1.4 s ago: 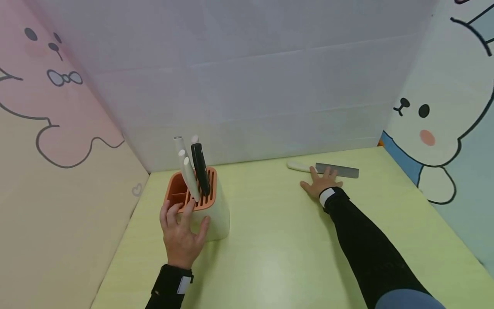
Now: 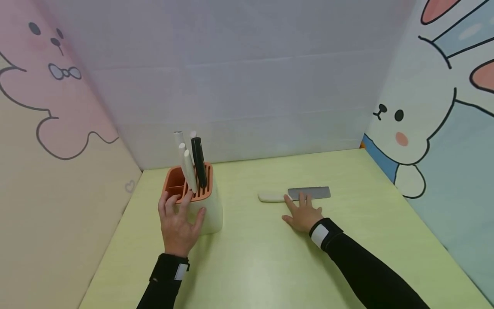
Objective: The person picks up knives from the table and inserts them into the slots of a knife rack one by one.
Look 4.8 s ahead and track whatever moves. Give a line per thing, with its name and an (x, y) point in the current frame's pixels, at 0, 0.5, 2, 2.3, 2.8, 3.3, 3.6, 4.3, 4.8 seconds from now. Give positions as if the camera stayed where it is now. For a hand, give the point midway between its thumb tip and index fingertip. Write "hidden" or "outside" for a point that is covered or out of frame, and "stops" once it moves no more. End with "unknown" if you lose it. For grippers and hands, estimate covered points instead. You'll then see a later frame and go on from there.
cleaver knife with white handle: (294, 195) hidden (290, 202) (290, 202) (288, 203) (277, 185) (270, 169) (255, 133) (224, 122)

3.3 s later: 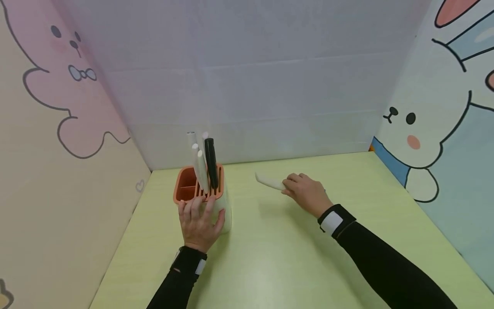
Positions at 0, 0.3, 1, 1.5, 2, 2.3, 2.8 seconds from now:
cleaver knife with white handle: (287, 187) (281, 171) (268, 135) (238, 123) (228, 130) (225, 138) (222, 150)
right hand: (283, 190) (278, 172) (264, 132) (235, 121) (226, 127) (221, 135) (219, 148)

